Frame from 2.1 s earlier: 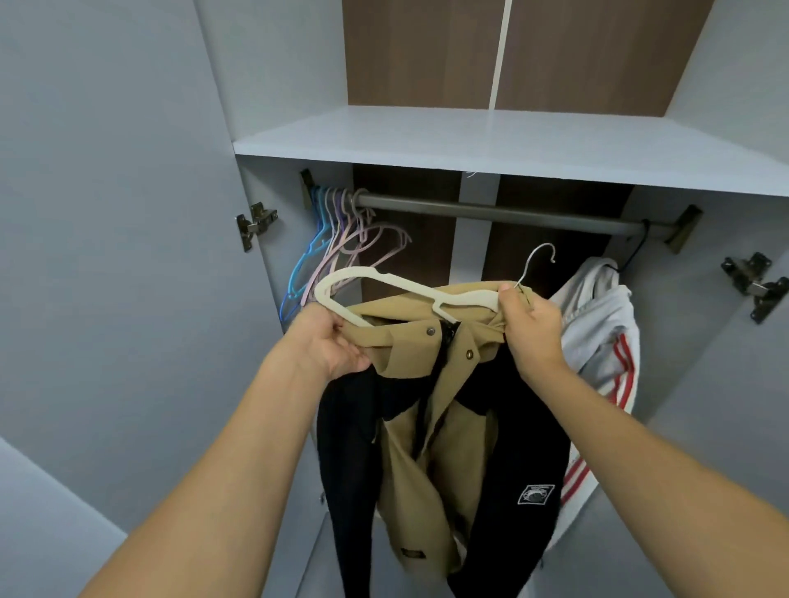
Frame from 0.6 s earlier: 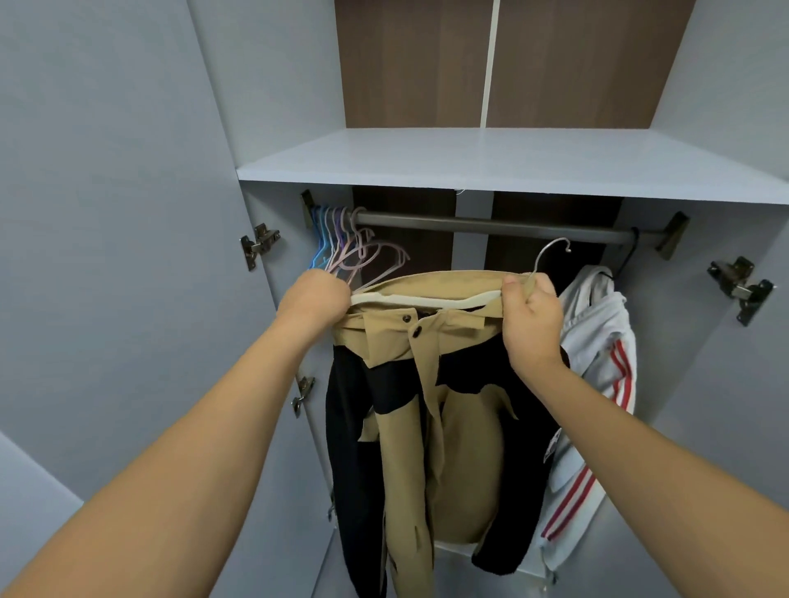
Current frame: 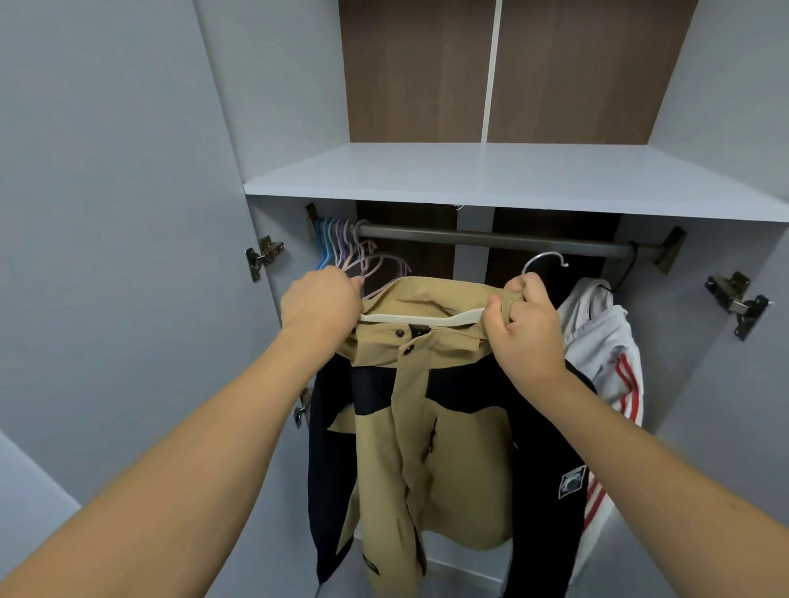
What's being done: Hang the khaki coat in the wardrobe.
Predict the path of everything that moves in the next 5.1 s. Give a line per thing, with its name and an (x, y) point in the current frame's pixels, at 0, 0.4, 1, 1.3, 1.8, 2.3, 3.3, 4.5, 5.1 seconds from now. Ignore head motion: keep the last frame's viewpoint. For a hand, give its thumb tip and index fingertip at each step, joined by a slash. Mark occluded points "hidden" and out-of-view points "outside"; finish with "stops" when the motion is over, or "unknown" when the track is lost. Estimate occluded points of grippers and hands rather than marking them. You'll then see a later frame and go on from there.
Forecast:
khaki and black coat: (438, 425) (418, 437) (442, 414) (440, 423) (425, 437) (442, 427) (456, 367) (534, 348) (537, 399)
white hanger with metal hook: (459, 319) (430, 335) (498, 242) (439, 328) (448, 318) (450, 330) (497, 303) (575, 287) (571, 285)
left hand: (357, 272)/(335, 299) (379, 274)/(367, 311) (412, 252)/(403, 291) (404, 347)/(397, 355) (401, 337)/(397, 341) (407, 306)/(414, 317) (487, 352)/(495, 354) (594, 340)/(592, 341) (590, 326)/(581, 322)
right hand: (498, 296)/(500, 314) (458, 310)/(489, 314) (467, 298)/(462, 277) (479, 292)/(468, 273) (451, 257)/(429, 259) (451, 256)/(433, 278) (505, 301)/(494, 282) (595, 256)/(590, 270) (639, 347)/(647, 326)

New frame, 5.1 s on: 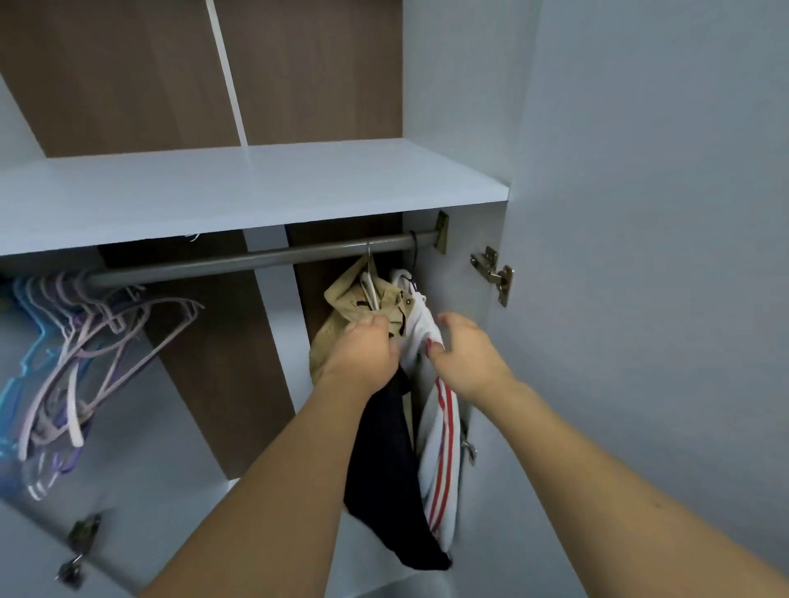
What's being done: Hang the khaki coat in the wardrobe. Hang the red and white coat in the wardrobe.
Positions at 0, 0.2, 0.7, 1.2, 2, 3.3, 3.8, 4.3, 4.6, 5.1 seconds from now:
khaki and black coat: (376, 407) (375, 371) stops
left hand: (391, 333)/(383, 328) (397, 348)/(395, 320) (563, 540)/(571, 492) unknown
right hand: (434, 342)/(437, 317) (475, 382)/(483, 345) outside unknown

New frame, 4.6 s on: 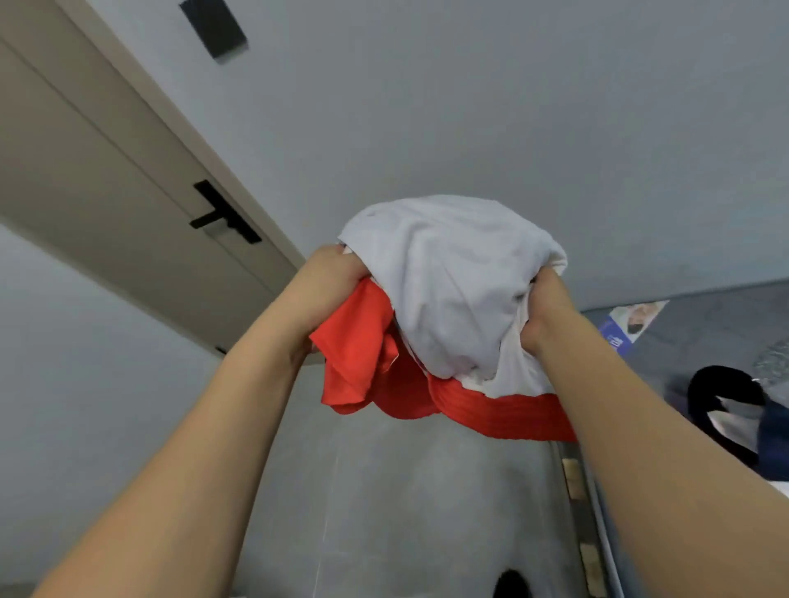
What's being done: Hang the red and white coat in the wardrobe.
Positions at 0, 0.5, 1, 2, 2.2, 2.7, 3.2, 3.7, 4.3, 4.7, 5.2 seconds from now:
red and white coat: (444, 314) outside outside outside outside outside outside outside outside outside outside
left hand: (375, 263)/(390, 272) outside/(35, 570) unknown
right hand: (519, 245)/(491, 258) (210, 486)/(203, 483) outside outside outside outside outside outside outside outside outside

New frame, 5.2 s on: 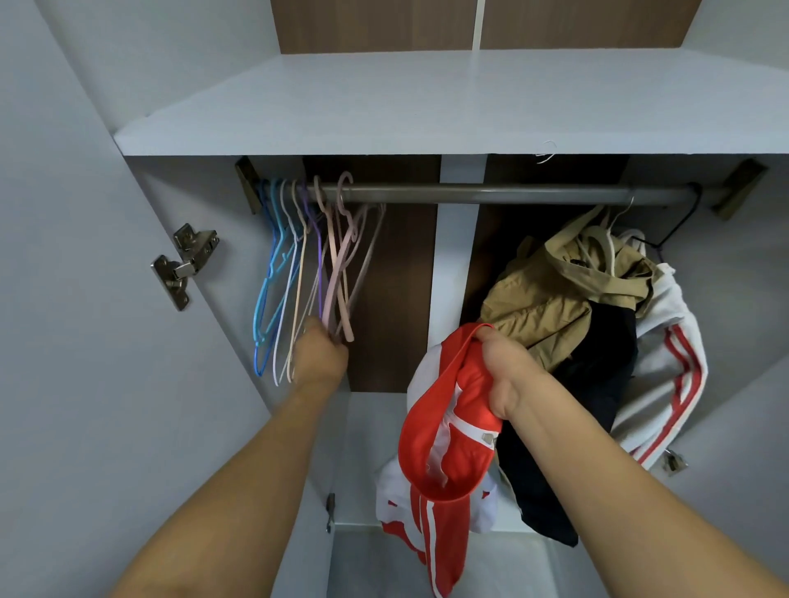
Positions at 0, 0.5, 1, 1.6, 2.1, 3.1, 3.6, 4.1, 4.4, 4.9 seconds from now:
red and white coat: (446, 438) (429, 448) (424, 445) (424, 448) (428, 448) (458, 418) (438, 392) (431, 361) (438, 360) (435, 378)
pink plastic hanger: (346, 244) (350, 246) (342, 246) (351, 246) (357, 253) (408, 254) (438, 256) (433, 249) (437, 241) (433, 247)
grey hanger with metal hook: hidden (390, 251) (390, 251) (390, 251) (390, 251) (390, 251) (390, 251) (392, 254) (397, 258) (409, 261)
peach plastic hanger: (338, 277) (338, 281) (338, 286) (359, 256) stops
left hand: (338, 339)/(325, 333) (339, 342)/(315, 336) (339, 337)/(313, 324) (322, 341)/(305, 307) (325, 320)/(312, 317) (387, 308)/(380, 307) (422, 318)/(422, 309) (392, 344)/(400, 296) (404, 355)/(402, 312) (405, 336)/(397, 326)
right hand: (470, 330)/(446, 355) (469, 347)/(443, 367) (462, 347)/(436, 365) (463, 347)/(438, 366) (470, 346)/(443, 366) (480, 305)/(464, 324) (423, 261)/(423, 273) (427, 246)/(436, 268) (435, 245)/(441, 264) (428, 247)/(432, 273)

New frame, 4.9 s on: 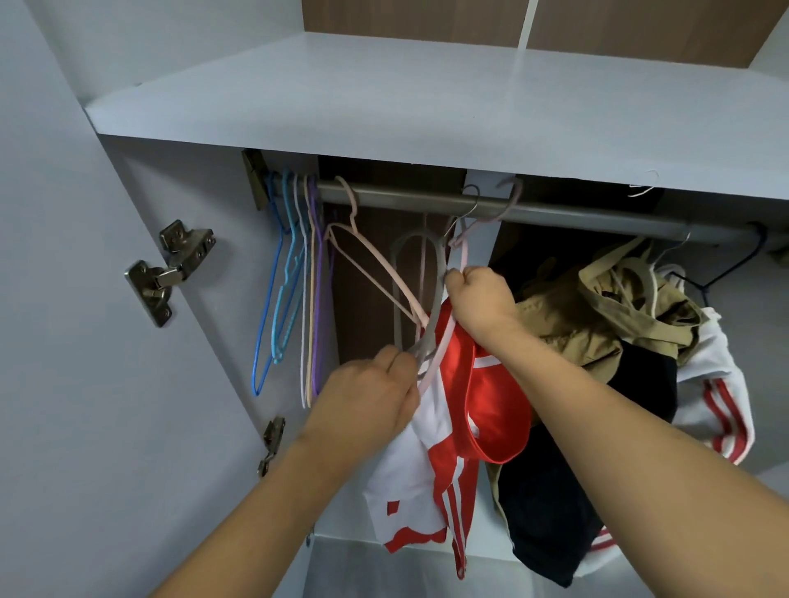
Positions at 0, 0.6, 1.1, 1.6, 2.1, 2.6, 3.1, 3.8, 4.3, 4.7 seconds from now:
red and white coat: (450, 419) (500, 431) (562, 504) outside outside outside outside outside outside outside
pink plastic hanger: (456, 265) (519, 285) (572, 318) (620, 454) hidden hidden hidden (732, 593) (773, 546) (714, 496)
grey hanger with metal hook: (434, 284) (422, 280) (429, 267) stops
left hand: (423, 372)/(412, 358) (343, 326)/(334, 347) (549, 458)/(524, 416) outside unknown
right hand: (454, 267)/(456, 298) (522, 305)/(522, 332) (554, 344)/(546, 361) (594, 451)/(563, 444) (577, 440)/(551, 443) (587, 418)/(560, 420) (531, 476)/(496, 515) (733, 527)/(726, 492) (759, 465)/(783, 463) (747, 446)/(726, 432)

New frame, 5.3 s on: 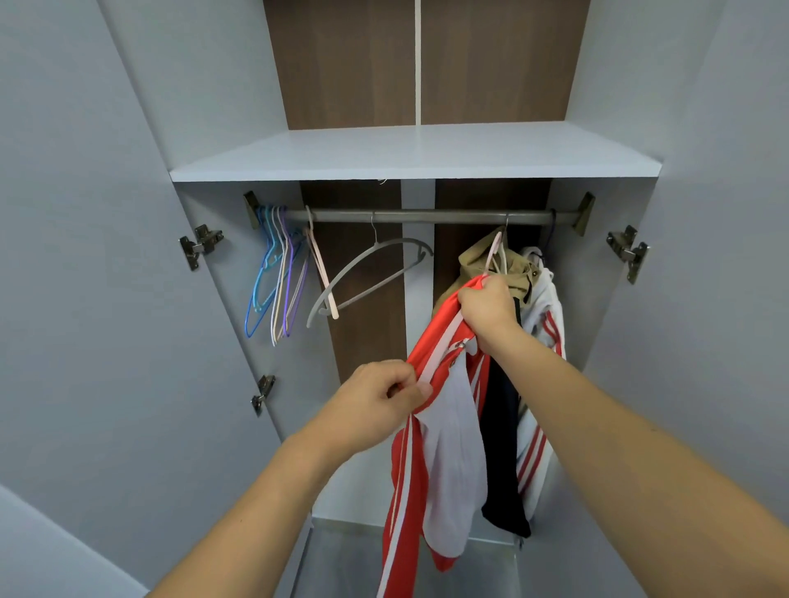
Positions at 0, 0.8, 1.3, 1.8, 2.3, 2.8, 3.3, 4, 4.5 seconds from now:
red and white coat: (438, 425) (438, 408) (432, 410) (438, 424) (434, 416) (388, 443) (393, 420) (408, 423) (407, 435)
pink plastic hanger: (451, 327) (449, 324) (446, 319) (437, 323) (444, 314) (438, 297) (418, 314) (452, 282) (427, 296)
left hand: (436, 381)/(419, 411) (409, 375)/(388, 394) (408, 391)/(386, 382) (415, 401)/(396, 410) (418, 365)/(405, 375) (396, 325)/(388, 339) (387, 339)/(368, 350) (382, 320)/(377, 339) (411, 343)/(404, 357)
right hand: (468, 293)/(474, 286) (481, 280)/(490, 278) (475, 276)/(488, 271) (464, 283)/(476, 276) (461, 274)/(464, 265) (394, 320)/(397, 324) (383, 342)/(403, 334) (452, 292)/(450, 281) (436, 303)/(453, 276)

